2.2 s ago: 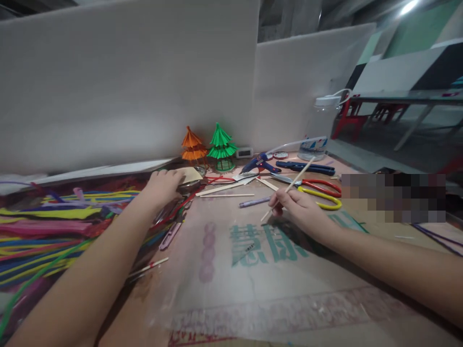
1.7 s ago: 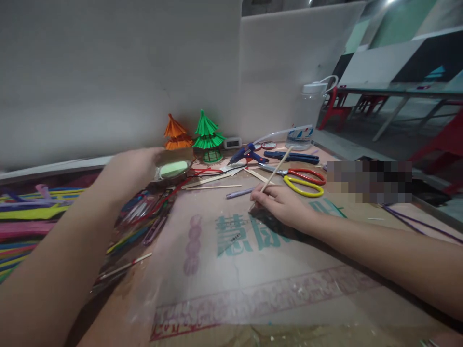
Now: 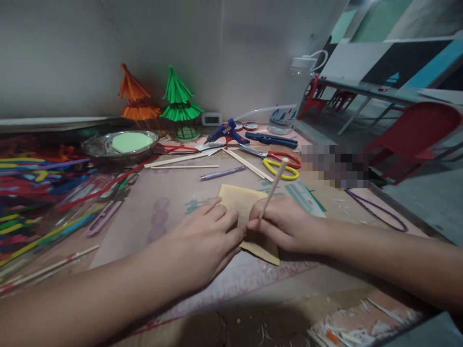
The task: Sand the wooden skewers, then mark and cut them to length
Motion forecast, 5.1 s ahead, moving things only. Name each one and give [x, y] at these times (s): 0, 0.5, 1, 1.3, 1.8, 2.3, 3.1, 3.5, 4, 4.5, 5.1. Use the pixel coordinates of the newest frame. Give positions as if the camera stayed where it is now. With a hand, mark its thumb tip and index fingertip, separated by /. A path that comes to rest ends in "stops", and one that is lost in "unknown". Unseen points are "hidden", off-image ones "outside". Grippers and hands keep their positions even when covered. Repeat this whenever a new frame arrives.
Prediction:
wooden skewer: [272, 191] [282, 151] [250, 111] [257, 99] [264, 102] [247, 115] [209, 172] [224, 188] [223, 196] [220, 202] [221, 200]
yellow sandpaper sheet: [249, 222] [247, 208] [117, 122] [126, 134] [118, 140] stops
clear plastic ruler: [210, 219] [210, 219] [210, 219] [210, 219] [210, 219] [210, 219] [210, 219] [210, 219] [222, 211] stops
left hand: [240, 244]/[242, 231] [224, 218]/[239, 206] [96, 125]/[112, 123] [131, 134]/[128, 128] [196, 158]/[198, 150] [204, 163]/[208, 157] [185, 164]/[176, 172] [189, 212]/[197, 211] [198, 240]/[219, 216] [202, 246]/[221, 218] [200, 244]/[220, 215]
right hand: [249, 211]/[252, 221] [264, 154]/[270, 177] [241, 107]/[245, 120] [225, 104]/[223, 118] [218, 103]/[226, 133] [219, 100]/[232, 144] [224, 184]/[214, 175] [228, 188]/[222, 189] [221, 197]/[214, 197] [220, 204]/[209, 207] [219, 203]/[211, 204]

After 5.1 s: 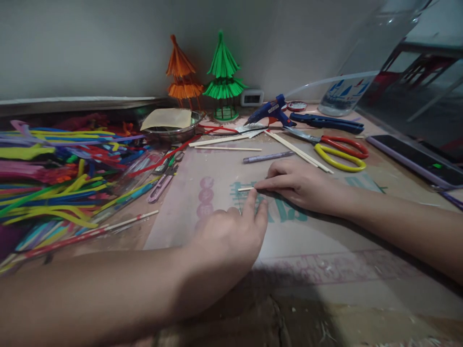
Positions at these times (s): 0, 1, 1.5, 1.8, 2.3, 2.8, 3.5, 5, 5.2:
wooden skewer: [265, 186] [269, 172] [268, 174] [268, 174] [268, 174] [268, 174] [272, 174] stops
purple pen: [268, 157] [268, 157] [268, 157] [268, 157] [268, 157] [268, 157] [273, 154] [356, 147] [351, 151]
clear plastic ruler: [266, 197] [267, 183] stops
left hand: [242, 226]/[262, 202] [242, 204]/[256, 187] [241, 207]/[256, 190] [241, 207]/[256, 190] [241, 206]/[256, 190] [239, 205]/[254, 192] [235, 203]/[254, 193] stops
right hand: [265, 189]/[254, 190] [264, 175]/[254, 175] [265, 175]/[254, 177] [265, 175]/[254, 178] [264, 176]/[254, 178] [264, 175]/[252, 177] [279, 162]/[270, 162] [294, 148]/[293, 150] [279, 156]/[289, 160]

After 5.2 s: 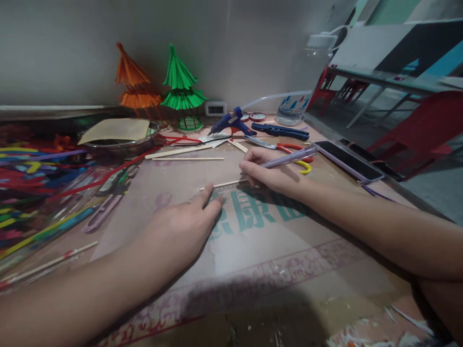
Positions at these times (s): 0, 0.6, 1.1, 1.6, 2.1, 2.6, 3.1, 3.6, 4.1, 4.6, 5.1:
purple pen: [281, 161] [276, 159] [272, 164] stops

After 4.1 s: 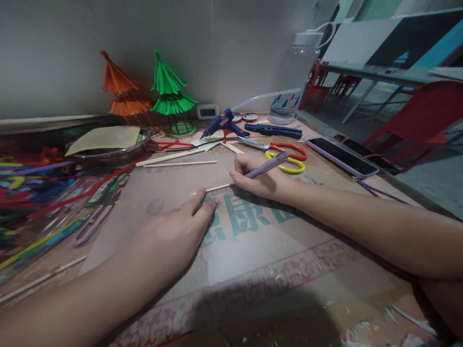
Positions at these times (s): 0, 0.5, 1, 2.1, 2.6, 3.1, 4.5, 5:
purple pen: [263, 168] [263, 167] [264, 166] [269, 150] [268, 155] [269, 149] [274, 155] [279, 161]
left hand: [185, 222]/[211, 207] [184, 224]/[210, 207] [186, 222]/[211, 206] [186, 222]/[213, 205] [186, 222]/[212, 206] [184, 224]/[212, 207] [175, 213]/[184, 209] unknown
right hand: [231, 174]/[243, 177] [231, 173]/[242, 175] [230, 172]/[242, 174] [234, 157]/[245, 164] [232, 164]/[243, 168] [234, 157]/[246, 164] [233, 160]/[244, 168] [236, 150]/[238, 160]

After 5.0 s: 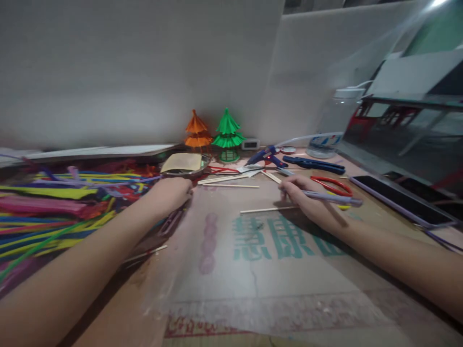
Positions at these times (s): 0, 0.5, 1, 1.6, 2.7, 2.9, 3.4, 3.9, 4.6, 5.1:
purple pen: [323, 198] [317, 225] [306, 199] [291, 220] [292, 223] [294, 219] [295, 214] [294, 213] [302, 218] [299, 217]
right hand: [282, 183]/[282, 191] [271, 219]/[269, 208] [277, 200]/[282, 192] [276, 207]/[277, 207] [277, 212]/[278, 211] [279, 212]/[280, 210] [280, 212]/[280, 208] [278, 209]/[279, 206] [272, 205]/[280, 202] [284, 210]/[282, 204]

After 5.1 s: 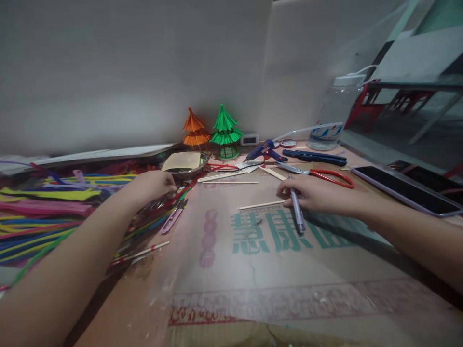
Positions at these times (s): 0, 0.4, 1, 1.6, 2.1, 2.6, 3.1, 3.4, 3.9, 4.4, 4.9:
wooden skewer: [266, 204] [268, 203] [264, 202] [274, 181] [270, 181] [264, 183] [257, 200] [257, 202] [259, 204] stops
purple pen: [297, 210] [299, 214] [299, 214] [310, 193] [327, 185] [308, 205] [294, 214] [289, 221] [292, 221] stops
clear plastic ruler: [259, 217] [259, 217] [253, 220] [241, 241] [227, 188] [255, 213] [259, 216] stops
left hand: [177, 184]/[171, 190] [250, 229]/[246, 221] [245, 228]/[231, 231] [248, 214]/[231, 238] [227, 180]/[221, 194] [255, 217]/[257, 206] [252, 242]/[261, 229] [245, 237]/[257, 221] [235, 238]/[253, 222] stops
right hand: [283, 204]/[280, 198] [281, 202]/[284, 203] [286, 200]/[288, 205] [269, 190]/[281, 195] [276, 198]/[284, 204] [279, 183]/[283, 186] [275, 196]/[277, 198] [267, 200]/[263, 199] [269, 201]/[264, 202] [270, 202]/[267, 205] [269, 203]/[263, 206]

